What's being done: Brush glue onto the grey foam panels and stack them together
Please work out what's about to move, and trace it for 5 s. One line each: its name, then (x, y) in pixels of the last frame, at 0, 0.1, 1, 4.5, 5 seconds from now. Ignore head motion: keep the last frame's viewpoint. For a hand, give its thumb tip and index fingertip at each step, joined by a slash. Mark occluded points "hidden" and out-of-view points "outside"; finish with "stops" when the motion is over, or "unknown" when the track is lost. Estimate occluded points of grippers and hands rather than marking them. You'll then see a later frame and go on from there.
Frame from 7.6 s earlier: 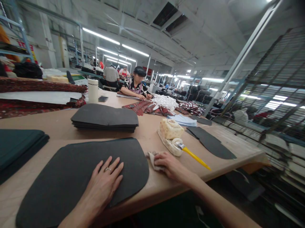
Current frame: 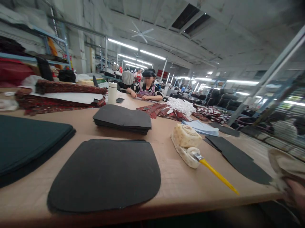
dark green panel: (26, 141) (26, 141) (26, 141) outside (7, 43)

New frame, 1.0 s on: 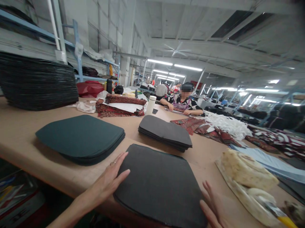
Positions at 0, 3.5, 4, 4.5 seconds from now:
dark green panel: (80, 134) (88, 114) (111, 95) (157, 152)
left hand: (127, 169)/(126, 154) (101, 133)/(104, 134) (143, 119)/(144, 124) (142, 154)/(148, 150)

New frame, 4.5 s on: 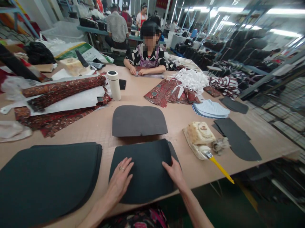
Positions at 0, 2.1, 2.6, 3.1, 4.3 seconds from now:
yellow-handled glue brush: (218, 165) (231, 162) (226, 161) (214, 149) (117, 123)
right hand: (162, 162)/(163, 157) (227, 158)/(226, 160) (229, 158)/(224, 160) (211, 143)/(208, 143) (110, 127)/(110, 129)

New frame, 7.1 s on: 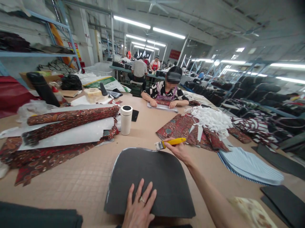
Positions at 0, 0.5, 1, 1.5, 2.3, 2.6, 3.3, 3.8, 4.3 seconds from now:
yellow-handled glue brush: (171, 142) (188, 148) (197, 158) (204, 167) outside outside outside outside outside
left hand: (140, 210)/(156, 191) (140, 205)/(158, 191) (143, 203)/(158, 191) (144, 202)/(158, 190) (146, 202)/(158, 190) (150, 203)/(158, 189) (103, 196)/(119, 176) (102, 199)/(120, 180) (106, 198)/(120, 191)
right hand: (164, 142)/(163, 143) (181, 145)/(180, 147) (192, 154)/(190, 154) (199, 164)/(195, 163) (220, 224)/(214, 216) outside outside/(115, 226) outside/(133, 226) outside/(185, 226)

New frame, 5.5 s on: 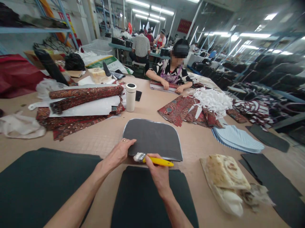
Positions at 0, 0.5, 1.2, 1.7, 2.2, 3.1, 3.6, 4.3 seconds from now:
yellow-handled glue brush: (153, 160) (175, 144) (134, 118) (149, 110) (160, 114) (218, 136) (212, 159) (147, 162)
left hand: (126, 148)/(136, 142) (151, 166)/(158, 155) (154, 158)/(157, 153) (152, 157)/(157, 153) (151, 159)/(158, 152) (146, 156)/(151, 144) (141, 157)/(150, 144) (120, 147)/(131, 140)
right hand: (147, 157)/(147, 157) (168, 141)/(167, 140) (128, 119)/(129, 120) (141, 108)/(142, 111) (157, 114)/(157, 116) (211, 130)/(208, 128) (202, 151)/(199, 145) (140, 158)/(141, 154)

